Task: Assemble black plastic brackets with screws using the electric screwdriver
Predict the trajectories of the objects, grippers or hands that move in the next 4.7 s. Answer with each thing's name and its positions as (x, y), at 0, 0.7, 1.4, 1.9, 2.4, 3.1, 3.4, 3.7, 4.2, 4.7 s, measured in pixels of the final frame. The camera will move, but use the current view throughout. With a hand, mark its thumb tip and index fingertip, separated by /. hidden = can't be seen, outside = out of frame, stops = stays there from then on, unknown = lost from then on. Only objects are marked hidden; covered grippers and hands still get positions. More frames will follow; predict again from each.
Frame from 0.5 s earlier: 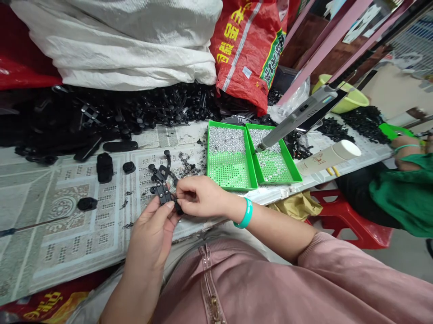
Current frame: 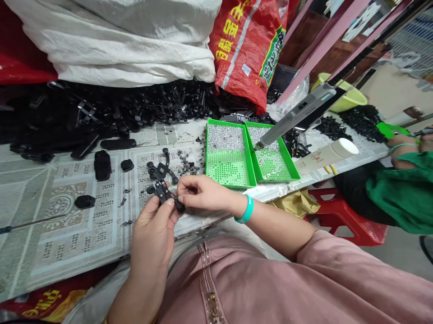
black bracket linkage with round-tipped arms: (164, 193) (163, 193) (157, 190) (182, 178) (186, 187) (183, 203) (182, 203) (182, 201) (182, 195) (183, 195)
black plastic bracket housing: (102, 166) (102, 166) (102, 166) (102, 166) (107, 155) (156, 205) (165, 204) (166, 203) (170, 200) (171, 201)
left hand: (177, 198)/(169, 192) (178, 198)/(170, 188) (172, 197)/(164, 191) (132, 179)/(135, 180) (128, 162)/(124, 160) (151, 189)/(162, 183) (161, 192)/(165, 181) (163, 192)/(163, 182) (166, 189)/(170, 183) (167, 187)/(168, 181)
right hand: (181, 201)/(185, 200) (184, 199)/(187, 199) (175, 191)/(179, 190) (167, 184)/(174, 170) (176, 182)/(179, 173) (170, 197)/(173, 191) (168, 196)/(171, 190) (167, 196)/(171, 190) (167, 192)/(174, 185) (169, 190)/(175, 184)

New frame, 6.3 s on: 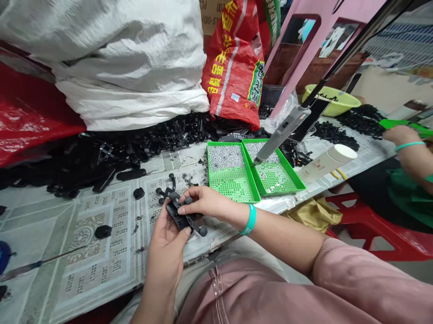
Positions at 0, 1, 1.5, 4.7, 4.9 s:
black bracket linkage with round-tipped arms: (183, 211) (184, 210) (184, 211) (167, 218) (173, 212)
black plastic bracket housing: (178, 216) (178, 215) (178, 215) (169, 216) (173, 210)
oblong black cover plate: hidden hidden hidden (203, 141) (185, 196)
left hand: (191, 222)/(171, 197) (191, 225)/(177, 199) (194, 226)/(178, 201) (177, 213)/(167, 204) (180, 208)/(167, 198)
right hand: (176, 212)/(181, 204) (176, 210)/(180, 202) (176, 213)/(185, 202) (210, 147)/(207, 143) (192, 200)/(183, 189)

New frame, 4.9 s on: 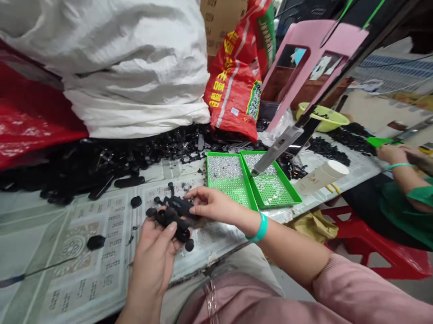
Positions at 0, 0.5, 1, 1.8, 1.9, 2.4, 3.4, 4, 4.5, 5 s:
black bracket linkage with round-tipped arms: (172, 223) (158, 231) (155, 232) (164, 235) (171, 234) (151, 235) (165, 230) (173, 226) (169, 234) (167, 238)
black plastic bracket housing: (172, 221) (156, 235) (159, 237) (164, 240) (169, 238) (152, 239) hidden (172, 233) (170, 237) (172, 247)
oblong black cover plate: (184, 207) (194, 206) (160, 232) (168, 232) (166, 231) (180, 227) (165, 235) (172, 228) (171, 231) (174, 240)
left hand: (179, 220)/(166, 208) (166, 225)/(146, 217) (166, 235)/(143, 223) (172, 227)/(153, 222) (177, 229)/(159, 221) (159, 231)/(143, 226) (161, 232)/(152, 231) (166, 234)/(158, 225) (163, 226)/(164, 223) (156, 237)/(160, 233)
right hand: (191, 211)/(182, 199) (199, 201)/(195, 194) (174, 230)/(179, 224) (181, 227)/(177, 220) (174, 228)/(163, 216) (187, 216)/(187, 202) (176, 227)/(181, 223) (185, 213)/(185, 218) (178, 243)/(180, 230) (191, 240)/(189, 230)

